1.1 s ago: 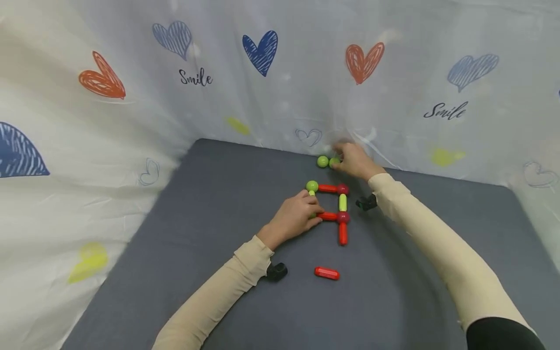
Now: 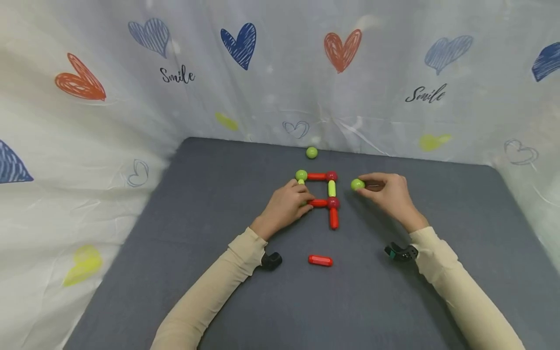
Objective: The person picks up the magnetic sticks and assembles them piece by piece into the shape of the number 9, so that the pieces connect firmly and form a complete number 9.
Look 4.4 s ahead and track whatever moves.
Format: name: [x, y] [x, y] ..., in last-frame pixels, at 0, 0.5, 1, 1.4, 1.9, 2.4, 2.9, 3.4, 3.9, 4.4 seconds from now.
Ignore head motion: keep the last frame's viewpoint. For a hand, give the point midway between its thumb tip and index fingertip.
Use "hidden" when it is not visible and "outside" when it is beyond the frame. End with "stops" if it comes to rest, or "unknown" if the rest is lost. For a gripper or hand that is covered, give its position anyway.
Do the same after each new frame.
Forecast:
green magnetic ball: [357, 185] [364, 210] [362, 219] [360, 220] [338, 239] [335, 233] stops
red magnetic stick: [320, 261] [320, 261] [320, 261] [320, 261] [320, 261] [320, 261] [320, 261] [321, 261] [313, 241] [317, 232]
left hand: [312, 204] [331, 221] [338, 224] [337, 223] [337, 221] [335, 222] [317, 239] [323, 268] [314, 245] [317, 234]
right hand: [356, 185] [364, 211] [362, 220] [359, 222] [338, 240] [335, 235] stops

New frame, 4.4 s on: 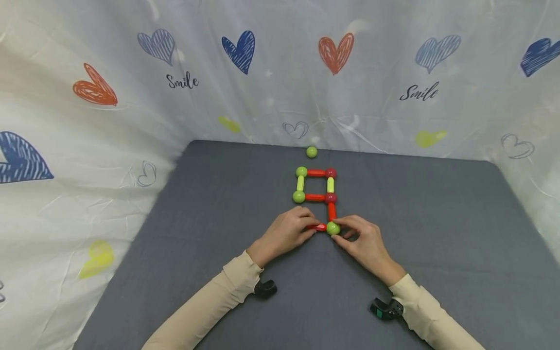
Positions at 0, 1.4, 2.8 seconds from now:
green magnetic ball: [312, 152] [312, 152] [293, 219]
left hand: [316, 229] [304, 150] [294, 221]

